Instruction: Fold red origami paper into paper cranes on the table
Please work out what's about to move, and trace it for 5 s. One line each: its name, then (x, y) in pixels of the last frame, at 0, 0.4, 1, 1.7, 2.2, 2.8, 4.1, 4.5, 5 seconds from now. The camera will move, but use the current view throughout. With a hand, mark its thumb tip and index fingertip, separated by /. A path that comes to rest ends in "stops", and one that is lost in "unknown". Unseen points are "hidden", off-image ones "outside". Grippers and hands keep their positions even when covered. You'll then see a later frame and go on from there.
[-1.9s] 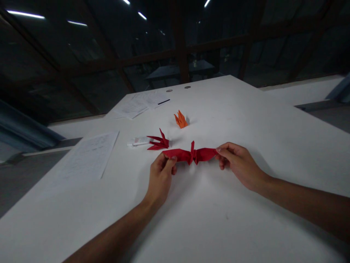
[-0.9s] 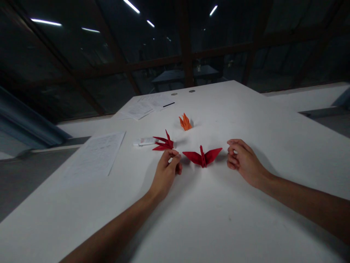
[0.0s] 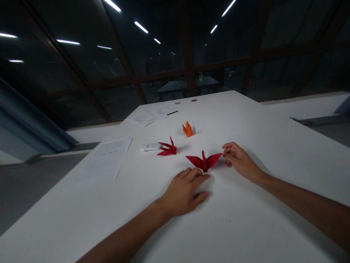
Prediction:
red paper crane: (205, 163) (191, 151) stops
red paper crane: (170, 149) (170, 149) (169, 148) (203, 168) (207, 174) (208, 179) (207, 180) (207, 185) (204, 182)
left hand: (207, 194)/(211, 178) (200, 183)/(200, 171) (175, 158)/(175, 149) (195, 194)/(205, 182) (199, 199)/(207, 193) (199, 195)/(204, 188) (201, 175)/(202, 167) (200, 172)/(200, 176) (195, 166)/(193, 164)
right hand: (223, 154)/(222, 149) (223, 153)/(223, 149) (218, 167)/(215, 167) (216, 171)/(212, 157) (211, 173)/(209, 178) (212, 174)/(212, 185) (207, 177)/(202, 170) (208, 181)/(201, 171) (206, 180)/(199, 173)

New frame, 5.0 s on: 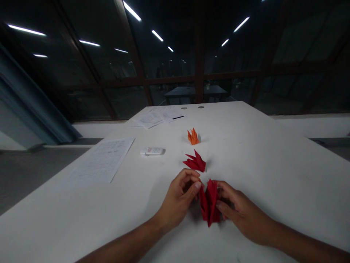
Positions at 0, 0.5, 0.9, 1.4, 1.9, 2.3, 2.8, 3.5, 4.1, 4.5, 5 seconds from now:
red paper crane: (210, 202) (213, 206) (212, 197) (209, 191) (209, 192) (210, 192) (211, 185) (208, 196) (213, 201) (220, 199) (218, 209)
left hand: (202, 183)/(199, 180) (208, 188)/(203, 180) (216, 205)/(214, 186) (215, 197)/(208, 189) (217, 206)/(209, 183) (212, 195)/(205, 180) (211, 194)/(210, 178) (199, 178)/(197, 168) (213, 197)/(211, 179) (210, 206)/(210, 181) (210, 198)/(209, 212)
right hand: (214, 202)/(206, 191) (214, 203)/(205, 192) (214, 190)/(215, 190) (209, 202)/(208, 191) (211, 201)/(218, 195) (211, 194)/(211, 199) (213, 187)/(212, 186) (217, 207)/(211, 209) (216, 198)/(210, 195) (226, 191)/(220, 189) (215, 197)/(213, 192)

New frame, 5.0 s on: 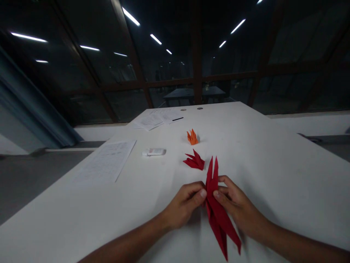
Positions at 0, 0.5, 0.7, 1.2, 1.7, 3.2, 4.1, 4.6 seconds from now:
red paper crane: (214, 201) (212, 199) (211, 196) (212, 196) (211, 193) (209, 200) (206, 197) (205, 197)
left hand: (207, 192)/(207, 205) (210, 195)/(213, 202) (208, 188)/(208, 195) (209, 194)/(207, 197) (212, 196)/(209, 195) (208, 190)/(212, 184) (204, 184)/(202, 186) (200, 179)/(198, 182)
right hand: (212, 191)/(210, 187) (211, 188)/(213, 195) (213, 189)/(212, 193) (214, 193)/(214, 190) (213, 193)/(216, 198) (216, 192)/(219, 195) (216, 200)/(212, 187) (216, 192)/(214, 182)

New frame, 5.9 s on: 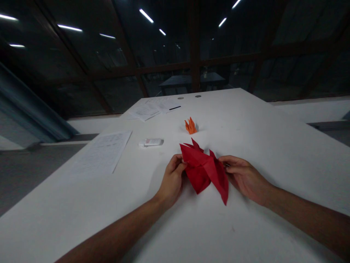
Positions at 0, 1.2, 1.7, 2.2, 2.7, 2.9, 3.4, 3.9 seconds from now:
red paper crane: (205, 169) (210, 163) (210, 168) (209, 160) (205, 166) (210, 172) (212, 161) (217, 154)
left hand: (190, 163)/(188, 159) (191, 161)/(191, 158) (203, 176)/(204, 169) (199, 170)/(199, 168) (198, 179)/(205, 180) (201, 184)/(213, 185) (190, 171)/(197, 169) (201, 174)/(196, 157)
right hand: (224, 171)/(219, 162) (225, 163)/(223, 157) (223, 167)/(221, 158) (230, 160)/(230, 161) (225, 175)/(230, 151) (224, 176)/(223, 162) (233, 163)/(230, 158) (224, 164)/(223, 159)

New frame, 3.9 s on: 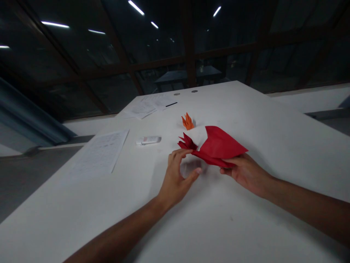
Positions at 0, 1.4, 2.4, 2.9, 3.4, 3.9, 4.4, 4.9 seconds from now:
red paper crane: (214, 147) (211, 157) (209, 170) (202, 163) (206, 170) (207, 167) (207, 164) (207, 167)
left hand: (199, 168)/(193, 152) (193, 167)/(194, 156) (196, 170)/(194, 163) (194, 164)/(189, 153) (194, 164)/(185, 151) (191, 170)/(188, 154) (192, 167)/(190, 158) (194, 170)/(184, 156)
right hand: (221, 156)/(220, 152) (219, 165)/(218, 158) (209, 182)/(204, 164) (208, 177)/(204, 169) (209, 186)/(205, 175) (213, 179)/(208, 169) (214, 177)/(210, 173) (214, 185)/(210, 172)

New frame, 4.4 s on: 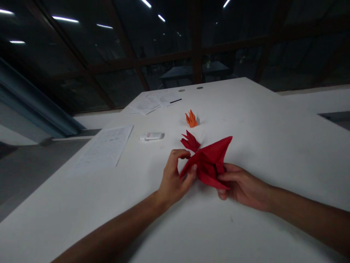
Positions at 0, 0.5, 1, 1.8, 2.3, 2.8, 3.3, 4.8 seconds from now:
red paper crane: (208, 164) (209, 167) (214, 178) (209, 165) (200, 154) (195, 156) (206, 160) (207, 165)
left hand: (193, 166)/(191, 157) (195, 170)/(185, 155) (192, 167)/(191, 157) (186, 165)/(191, 161) (181, 152)/(183, 155) (180, 154)/(178, 168) (192, 160)/(186, 174) (196, 167)/(194, 155)
right hand: (215, 178)/(211, 173) (214, 186)/(211, 173) (218, 190)/(215, 181) (219, 170)/(214, 160) (231, 156)/(238, 154) (228, 170)/(224, 164) (215, 181)/(219, 177) (223, 183)/(212, 180)

